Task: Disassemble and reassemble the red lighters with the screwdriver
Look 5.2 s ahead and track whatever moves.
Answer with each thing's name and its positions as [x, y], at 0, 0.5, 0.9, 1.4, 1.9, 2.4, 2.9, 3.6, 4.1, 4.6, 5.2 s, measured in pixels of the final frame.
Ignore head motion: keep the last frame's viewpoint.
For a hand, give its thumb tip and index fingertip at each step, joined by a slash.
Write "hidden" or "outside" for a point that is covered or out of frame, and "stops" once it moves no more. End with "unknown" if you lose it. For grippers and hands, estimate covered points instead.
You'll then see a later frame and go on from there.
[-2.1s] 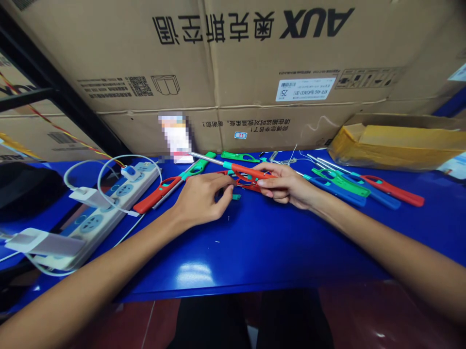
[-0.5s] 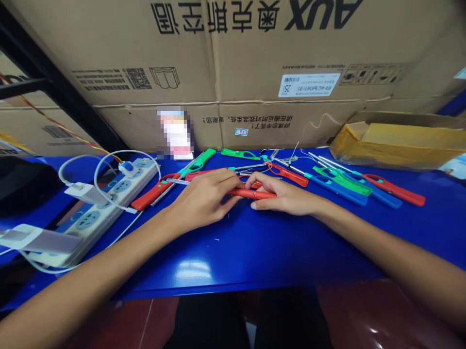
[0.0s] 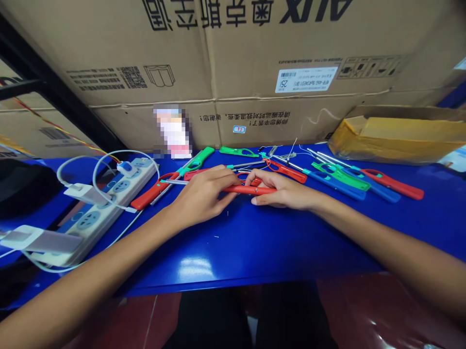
red long-neck lighter: [237, 189] [239, 171] [236, 183] [237, 183] [237, 171] [237, 172] [236, 184] [234, 181] [236, 178] [235, 180] [236, 176]
left hand: [238, 190]/[242, 191] [229, 193]/[241, 182] [239, 191]/[242, 183] [244, 198]/[244, 179] [227, 174]/[229, 167] [229, 177]/[228, 171] [243, 189]/[248, 185] [238, 187]/[246, 181] [235, 183]/[238, 179] [234, 184]/[235, 181] [230, 181]/[236, 176]
right hand: [250, 205]/[250, 190] [254, 194]/[243, 177] [252, 202]/[241, 180] [251, 201]/[239, 182] [251, 183]/[241, 172] [255, 179]/[245, 170] [244, 192]/[236, 181] [245, 189]/[238, 178] [251, 185]/[238, 175] [250, 183]/[235, 176] [254, 180]/[248, 175]

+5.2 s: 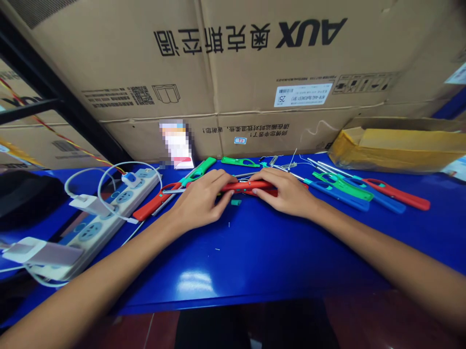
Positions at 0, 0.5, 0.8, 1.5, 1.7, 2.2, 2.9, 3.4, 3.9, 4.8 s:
red long-neck lighter: [237, 186] [245, 178] [246, 180] [247, 182] [253, 177] [253, 185] [258, 183] [260, 186] [260, 189] [257, 187]
left hand: [232, 192]/[237, 186] [223, 180]/[224, 182] [223, 183]/[225, 184] [215, 182]/[220, 182] [198, 180]/[204, 177] [189, 192]/[192, 189] [190, 196]/[189, 192] [190, 201]/[191, 191] [193, 205]/[196, 196] [189, 202]/[192, 194]
right hand: [255, 190]/[249, 185] [267, 177]/[262, 175] [265, 183]/[256, 178] [260, 187]/[251, 182] [265, 183]/[254, 179] [264, 187]/[255, 185] [267, 180]/[266, 185] [267, 178]/[268, 189] [266, 178]/[261, 182] [267, 185]/[258, 178]

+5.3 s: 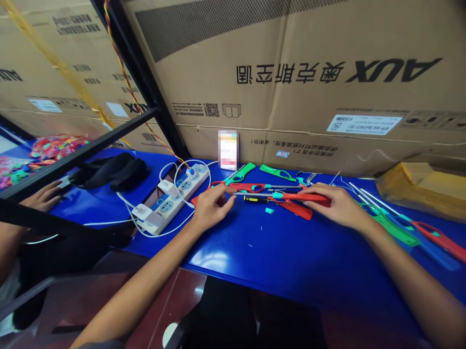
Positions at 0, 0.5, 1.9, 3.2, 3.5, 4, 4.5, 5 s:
red long-neck lighter: [292, 196] [289, 199] [289, 198] [289, 193] [286, 198] [278, 203] [263, 212] [264, 211]
left hand: [235, 196]/[236, 194] [235, 196]/[235, 192] [239, 200]/[243, 193] [233, 195]/[238, 189] [233, 193]/[237, 188] [239, 199]/[240, 195] [253, 213]/[254, 206] [253, 212]/[255, 205]
right hand: [306, 201]/[299, 195] [301, 204]/[297, 200] [302, 203]/[296, 195] [301, 200]/[299, 192] [298, 205]/[297, 197] [289, 211]/[285, 200] [275, 220]/[272, 209] [275, 217]/[271, 210]

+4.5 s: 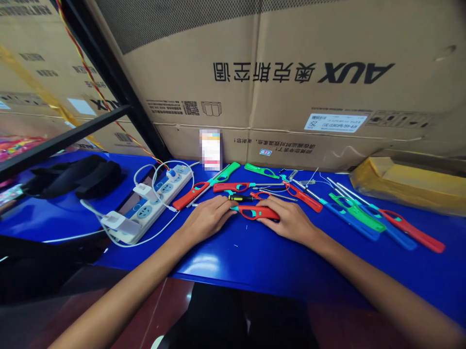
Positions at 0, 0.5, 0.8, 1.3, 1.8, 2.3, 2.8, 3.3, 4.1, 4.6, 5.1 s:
left hand: [237, 213]/[238, 206] [237, 213]/[238, 205] [236, 212]/[239, 205] [233, 210]/[235, 201] [233, 210]/[235, 203] [233, 211]/[236, 203] [233, 211]/[237, 205] [232, 209]/[241, 202] stops

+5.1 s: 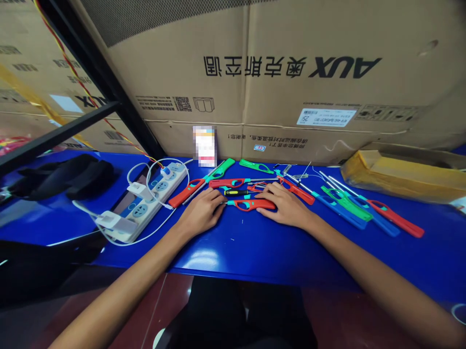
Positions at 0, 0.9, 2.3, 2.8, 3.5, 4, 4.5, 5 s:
left hand: [225, 204]/[228, 205] [225, 204]/[228, 205] [225, 203]/[229, 204] [226, 203]/[230, 204] [228, 203]/[230, 202] [248, 202]/[255, 195] [256, 196]/[258, 195] [246, 190]/[247, 190]
right hand: [258, 209]/[254, 200] [266, 194]/[264, 196] [262, 198]/[263, 200] [269, 197]/[270, 205] [271, 203]/[270, 202] [262, 201]/[260, 202] [258, 194]/[256, 197] [269, 208]/[260, 202]

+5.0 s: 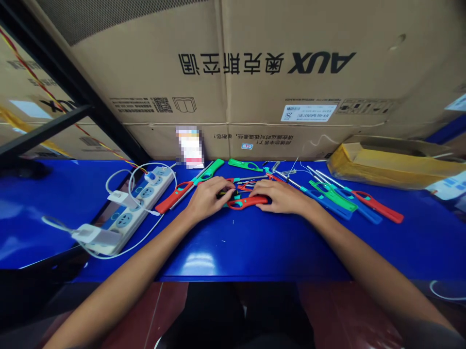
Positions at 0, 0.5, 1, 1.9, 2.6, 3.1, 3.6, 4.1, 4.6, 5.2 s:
red long-neck lighter: [237, 204] [233, 209] [230, 209] [232, 210] [232, 209] [231, 207] [231, 207] [225, 209] stops
small black and yellow screwdriver: hidden hidden hidden hidden hidden hidden hidden [229, 193] [222, 182] [232, 177]
left hand: [235, 190]/[236, 191] [241, 199]/[243, 200] [249, 201]/[251, 202] [253, 202]/[251, 202] [253, 200]/[254, 205] [251, 204]/[255, 204] [245, 196]/[247, 197] [229, 197]/[230, 193] [226, 187]/[226, 182] [237, 171]/[232, 174]
right hand: [259, 206]/[250, 201] [255, 205]/[246, 198] [252, 210]/[250, 202] [253, 209]/[251, 197] [250, 212]/[244, 190] [250, 211]/[243, 190] [250, 211]/[244, 190] [252, 208]/[246, 190] [254, 215]/[247, 199] [251, 211]/[250, 201]

